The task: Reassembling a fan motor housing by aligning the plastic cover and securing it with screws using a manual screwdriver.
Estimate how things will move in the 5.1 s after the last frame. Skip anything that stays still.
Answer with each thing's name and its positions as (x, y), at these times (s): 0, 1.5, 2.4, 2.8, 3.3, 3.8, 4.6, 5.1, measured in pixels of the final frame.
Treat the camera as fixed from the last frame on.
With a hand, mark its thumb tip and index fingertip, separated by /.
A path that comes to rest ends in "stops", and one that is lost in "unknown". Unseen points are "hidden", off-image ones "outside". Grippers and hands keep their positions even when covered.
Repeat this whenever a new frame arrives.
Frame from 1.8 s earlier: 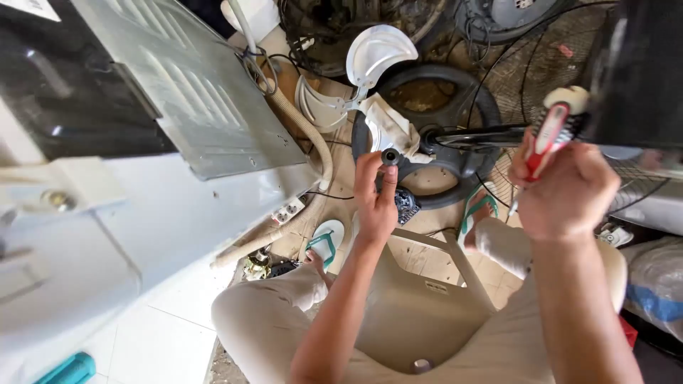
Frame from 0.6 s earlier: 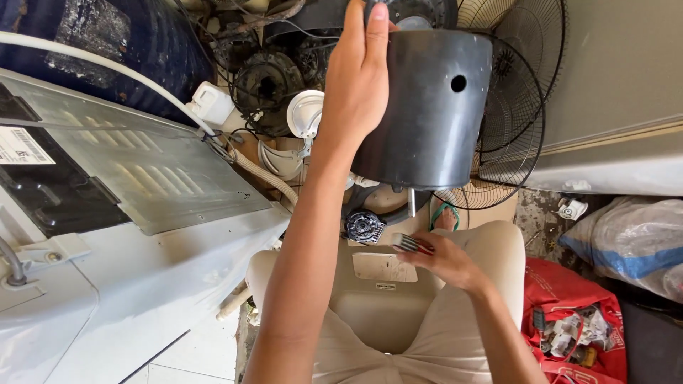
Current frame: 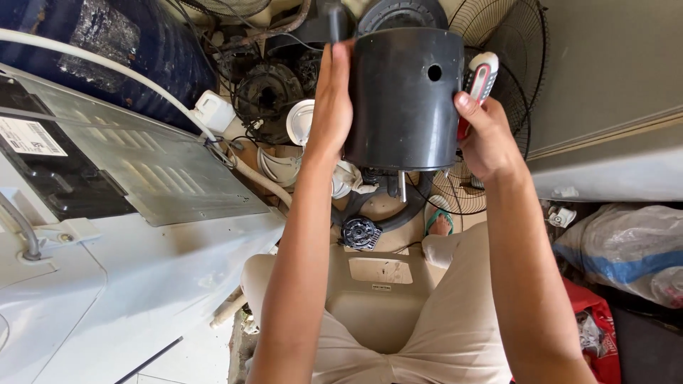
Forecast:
red and white stars-and-stripes screwdriver: (475, 94) (473, 4) (479, 60) (478, 72) (458, 80) (459, 94) (477, 74) (445, 86)
black plastic motor cover: (406, 100) (408, 123) (394, 103) (397, 142) (404, 139) (409, 139) (403, 138) (402, 140)
small black oscillation knob: (336, 23) (418, 22) (429, 50) (433, 53) (427, 59) (432, 67) (427, 44) (425, 62)
left hand: (335, 46)/(364, 39) (412, 43)/(404, 54) (375, 143)/(382, 38) (359, 183)/(391, 103) (379, 171)/(403, 94) (387, 167)/(410, 95) (374, 175)/(402, 90) (376, 177)/(398, 92)
right hand: (458, 98)/(441, 95) (419, 39)/(432, 2) (444, 63)/(453, 34) (459, 62)/(455, 39) (447, 72)/(438, 48) (499, 90)/(450, 51) (453, 60)/(453, 44) (474, 62)/(433, 52)

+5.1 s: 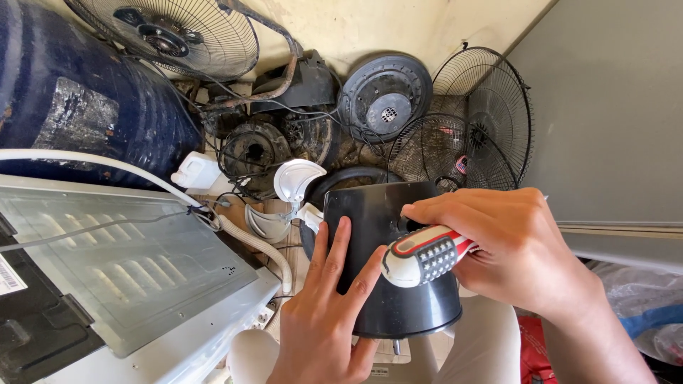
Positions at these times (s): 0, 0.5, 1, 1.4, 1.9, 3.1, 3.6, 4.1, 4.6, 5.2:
red and white stars-and-stripes screwdriver: (435, 253) (429, 238) (657, 185) (455, 191) (464, 183) (564, 201) (464, 196) (449, 180) (426, 170) (419, 266)
black plastic motor cover: (391, 260) (406, 277) (395, 256) (382, 257) (396, 258) (398, 266) (398, 269) (400, 264) (397, 259) (401, 254)
small black oscillation knob: (412, 222) (406, 214) (399, 205) (400, 213) (415, 221) (406, 220) (405, 217) (405, 214) (404, 207) (402, 199)
left hand: (364, 334)/(384, 246) (405, 235)/(408, 188) (400, 215)/(407, 199) (403, 223)/(409, 207) (430, 230)/(422, 220) (418, 230)/(416, 220) (414, 231)/(409, 210) (409, 224)/(404, 211) (406, 214)/(407, 194) (412, 210)/(408, 187)
right hand: (464, 224)/(420, 217) (419, 220)/(407, 218) (569, 160)/(561, 152) (406, 174)/(417, 197) (417, 170)/(429, 199) (463, 173)/(499, 206) (389, 173)/(413, 227) (380, 178)/(410, 222) (359, 182)/(388, 203) (418, 270)/(413, 202)

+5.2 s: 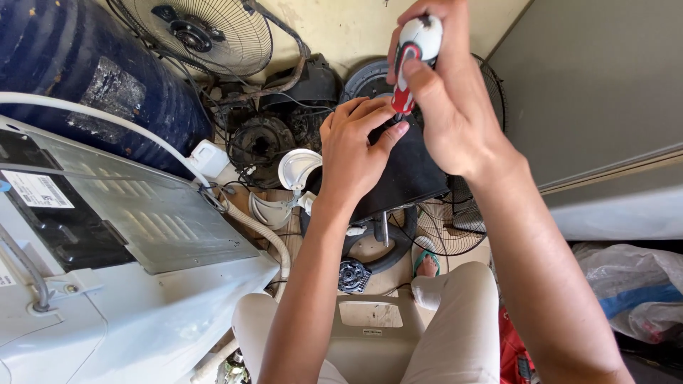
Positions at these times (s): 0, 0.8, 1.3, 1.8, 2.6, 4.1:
right hand: (408, 55)/(405, 34) (368, 71)/(392, 31) (394, 69)/(409, 21) (386, 74)/(383, 28) (399, 54)/(389, 32) (386, 69)/(426, 43)

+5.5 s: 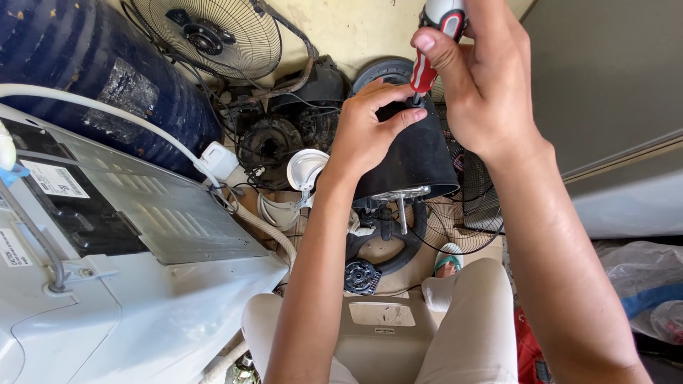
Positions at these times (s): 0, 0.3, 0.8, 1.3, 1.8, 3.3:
right hand: (423, 28)/(439, 15) (420, 29)/(425, 7) (425, 36)/(429, 3) (424, 24)/(445, 28) (418, 26)/(454, 27) (401, 35)/(438, 10)

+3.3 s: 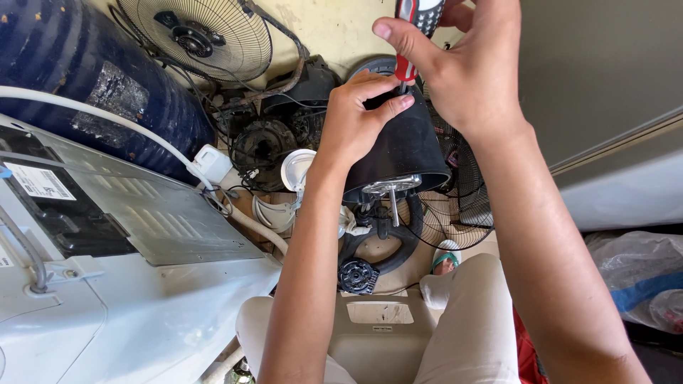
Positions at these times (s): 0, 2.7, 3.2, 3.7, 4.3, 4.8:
red and white stars-and-stripes screwdriver: (412, 36) hidden hidden (405, 60) (407, 59) hidden

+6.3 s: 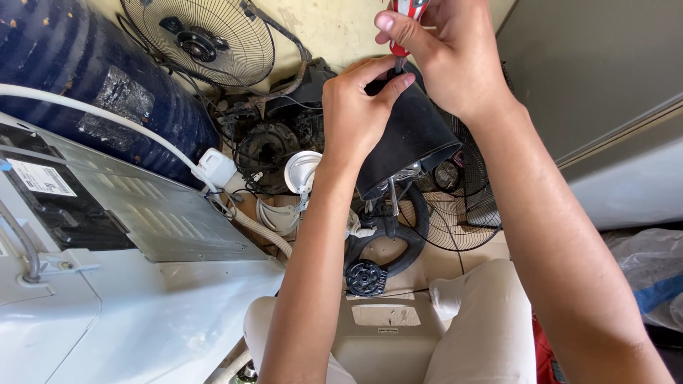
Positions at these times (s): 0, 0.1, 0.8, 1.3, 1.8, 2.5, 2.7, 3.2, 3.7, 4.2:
right hand: (383, 10)/(395, 15) (383, 10)/(396, 19) (381, 3)/(394, 12) (382, 5)/(398, 17) outside/(391, 8) (377, 11)/(399, 28) (382, 11)/(400, 16) outside/(405, 2) (373, 17)/outside (378, 21)/(399, 0)

